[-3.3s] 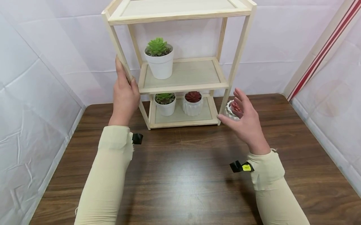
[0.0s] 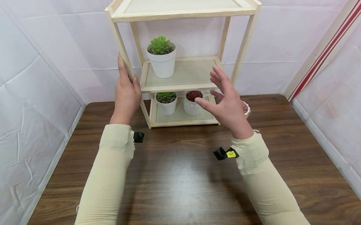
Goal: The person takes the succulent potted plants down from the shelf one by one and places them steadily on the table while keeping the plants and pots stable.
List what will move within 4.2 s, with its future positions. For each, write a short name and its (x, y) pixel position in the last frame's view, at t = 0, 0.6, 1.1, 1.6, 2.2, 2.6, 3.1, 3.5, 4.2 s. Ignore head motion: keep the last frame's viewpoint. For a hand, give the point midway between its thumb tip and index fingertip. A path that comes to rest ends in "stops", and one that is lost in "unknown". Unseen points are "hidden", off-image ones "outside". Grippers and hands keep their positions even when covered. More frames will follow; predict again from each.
right hand: (205, 84) (202, 82) (201, 78) (198, 73) (194, 70) (191, 68) unknown

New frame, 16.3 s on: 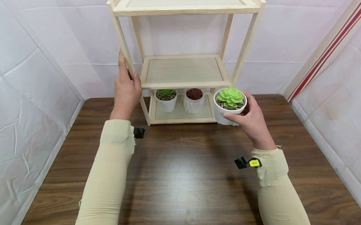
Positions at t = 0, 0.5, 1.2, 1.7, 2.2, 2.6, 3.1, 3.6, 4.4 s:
bright green succulent in white pot: (229, 107) (232, 109) (236, 113) (237, 116) (236, 118) (237, 121) (238, 125) stops
right hand: (231, 103) (234, 105) (237, 111) (239, 113) (238, 115) (239, 119) (241, 123) stops

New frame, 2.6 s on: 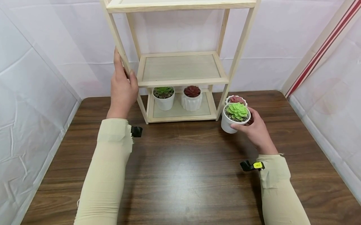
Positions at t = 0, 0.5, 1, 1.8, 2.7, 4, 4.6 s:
right hand: (237, 116) (239, 120) (237, 122) (237, 122) (238, 122) (248, 106) (250, 92)

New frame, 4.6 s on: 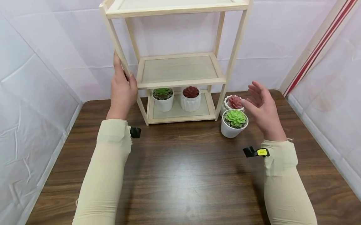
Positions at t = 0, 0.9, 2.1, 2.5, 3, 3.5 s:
right hand: (247, 92) (240, 82) (228, 65) stops

